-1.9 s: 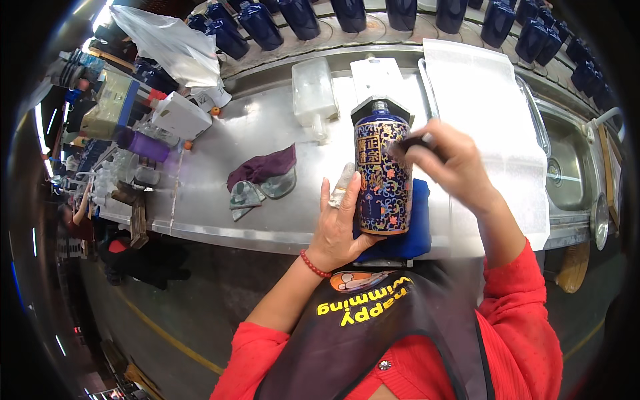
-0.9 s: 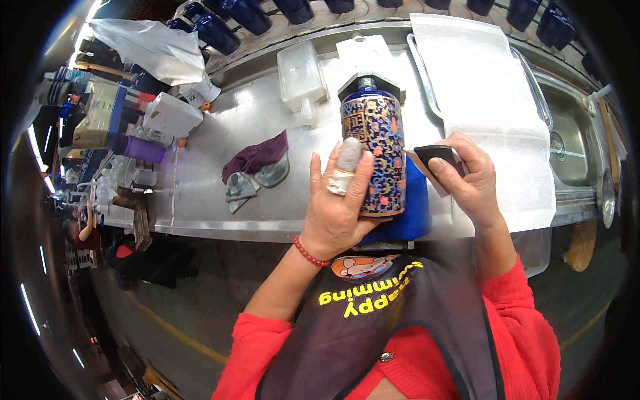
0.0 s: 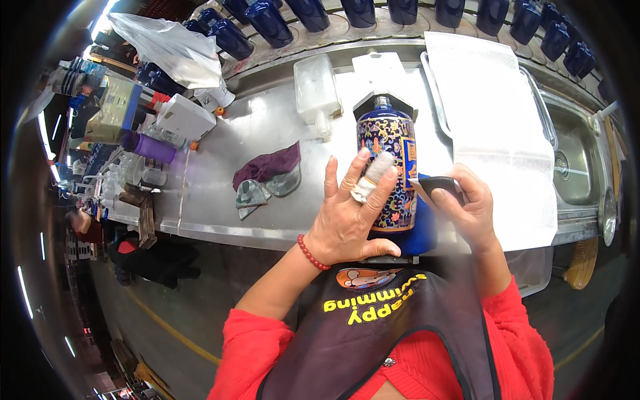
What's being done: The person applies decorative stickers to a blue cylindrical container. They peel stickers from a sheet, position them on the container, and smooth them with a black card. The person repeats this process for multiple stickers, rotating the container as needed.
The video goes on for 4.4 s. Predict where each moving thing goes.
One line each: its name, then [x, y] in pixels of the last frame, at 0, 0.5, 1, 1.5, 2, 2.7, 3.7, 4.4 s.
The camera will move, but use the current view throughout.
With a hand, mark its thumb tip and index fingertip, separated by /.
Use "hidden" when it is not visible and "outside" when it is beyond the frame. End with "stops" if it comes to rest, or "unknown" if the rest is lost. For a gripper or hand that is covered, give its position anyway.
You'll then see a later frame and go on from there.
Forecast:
black squeegee card: [438, 189] [381, 83] [450, 146] [380, 141] [411, 106] [443, 129] [447, 135] [431, 132]
left hand: [403, 254]/[394, 169] [396, 257]/[393, 212] [391, 196]/[404, 149] [364, 199]/[353, 151] [397, 217]/[387, 159] [390, 170]/[378, 126] [392, 171]/[378, 127] [389, 198]/[364, 139]
right hand: [434, 192]/[435, 184] [373, 116]/[381, 108] [446, 147]/[445, 135] [377, 147]/[366, 134] [409, 109]/[404, 96] [440, 127]/[437, 115] [445, 133]/[442, 121] [431, 133]/[428, 120]

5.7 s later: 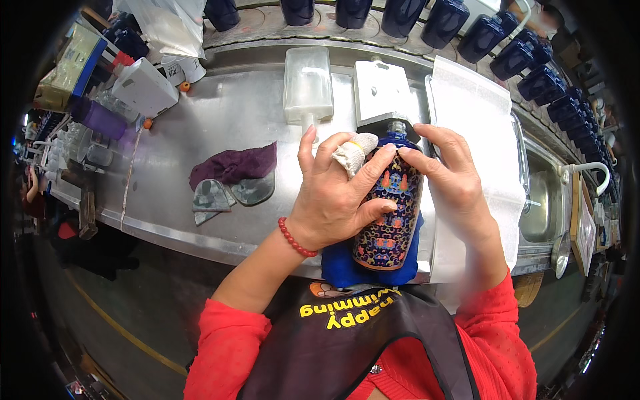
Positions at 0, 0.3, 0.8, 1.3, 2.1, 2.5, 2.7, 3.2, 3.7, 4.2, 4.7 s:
right hand: [425, 171]/[407, 151] [426, 171]/[410, 151] [427, 173]/[408, 152] [429, 172]/[410, 148] [433, 171]/[416, 146] [430, 174]/[414, 148] [426, 175]/[409, 150] [435, 174]/[415, 148] [440, 183]/[429, 157] [420, 166]/[426, 152] [435, 160]/[435, 149]

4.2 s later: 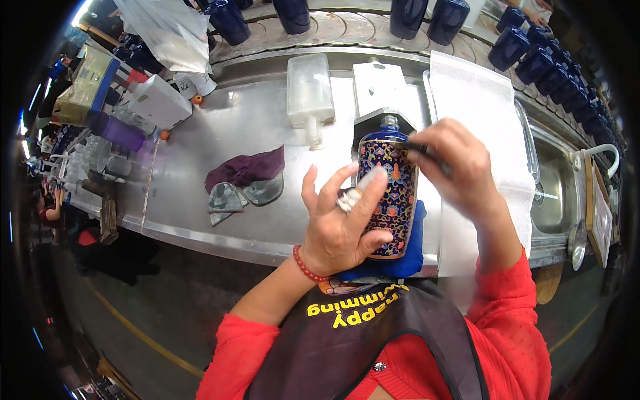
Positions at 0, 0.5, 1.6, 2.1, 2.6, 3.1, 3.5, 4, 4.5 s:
black squeegee card: [424, 153] [432, 147] [449, 182] [447, 197] [445, 204] [444, 211] [404, 236] [428, 246] [421, 230]
left hand: [394, 236]/[380, 178] [406, 220]/[390, 161] [394, 235]/[386, 163] [402, 230]/[415, 177] [399, 206]/[410, 160] [393, 282]/[404, 237] [369, 306]/[370, 268] [379, 288]/[380, 244] [395, 204]/[392, 153]
right hand: [410, 155]/[413, 140] [427, 149]/[427, 138] [446, 179]/[445, 169] [446, 194]/[446, 184] [443, 201]/[445, 190] [442, 207]/[443, 197] [411, 248]/[412, 240] [424, 246]/[428, 233] [422, 234]/[426, 224]

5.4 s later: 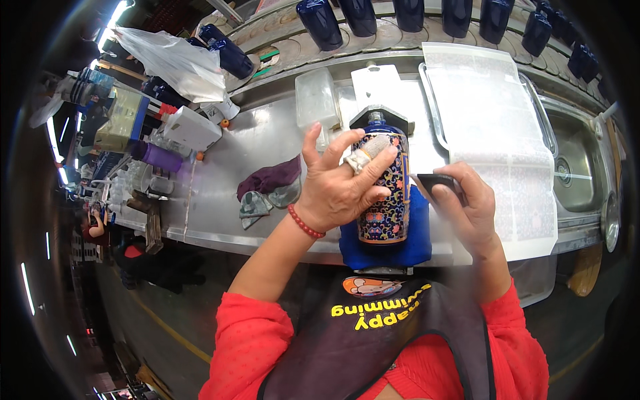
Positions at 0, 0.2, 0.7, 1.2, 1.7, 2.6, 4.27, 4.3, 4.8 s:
black squeegee card: [437, 187] hidden hidden hidden [436, 164] hidden [413, 122] stops
left hand: [391, 193]/[389, 152] [386, 199]/[378, 157] [390, 197]/[381, 154] [393, 194]/[381, 150] [388, 187]/[381, 148] [384, 182]/[373, 141] [388, 211]/[391, 175] stops
right hand: [436, 187]/[434, 172] [425, 169]/[398, 139] [413, 163]/[392, 135] [440, 177]/[425, 150] [444, 169]/[433, 144] [410, 160]/[390, 135] [388, 144]/[400, 131] stops

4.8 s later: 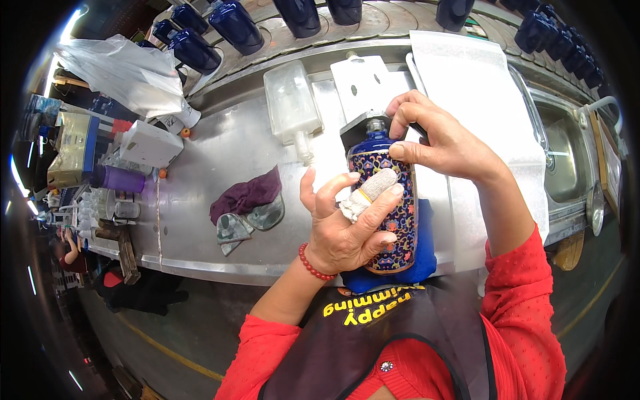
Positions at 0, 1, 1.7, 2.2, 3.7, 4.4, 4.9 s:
black squeegee card: [418, 131] [416, 141] [442, 171] [439, 178] hidden [433, 161] [418, 169]
left hand: [398, 237]/[395, 195] [395, 260]/[383, 220] [392, 225]/[373, 151] [393, 230]/[373, 154] [389, 200]/[374, 153] [381, 197]/[361, 142] [379, 217]/[363, 157]
right hand: [390, 159]/[401, 137] [405, 147]/[401, 133] [434, 173]/[434, 162] [435, 182]/[437, 172] unknown

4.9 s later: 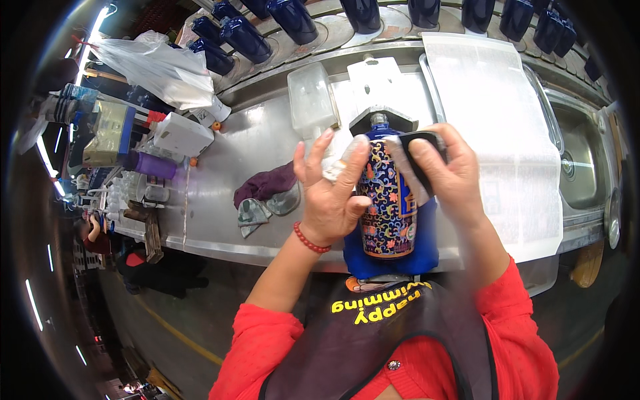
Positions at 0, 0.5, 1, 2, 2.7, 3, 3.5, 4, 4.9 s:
blue bottle with ornate floral decal: [386, 191] [384, 189] [374, 208] [371, 263] [242, 346] [251, 355] [283, 353] [302, 351] hidden
black squeegee card: [418, 160] hidden hidden [410, 256] [373, 291] hidden hidden hidden hidden
left hand: [377, 202]/[367, 148] [360, 106]/[382, 127] [352, 135]/[361, 138] [339, 248]/[326, 226] [197, 354]/[193, 351] [240, 357]/[235, 360] [278, 355]/[275, 359] [296, 352]/[298, 357] [275, 300]/[264, 294]
right hand: [414, 141]/[415, 142] [442, 215]/[451, 183] [406, 251]/[410, 223] [407, 257]/[407, 245] [375, 280]/[346, 275] [314, 246]/[286, 242] [322, 223]/[294, 218] [334, 228]/[305, 218] outside

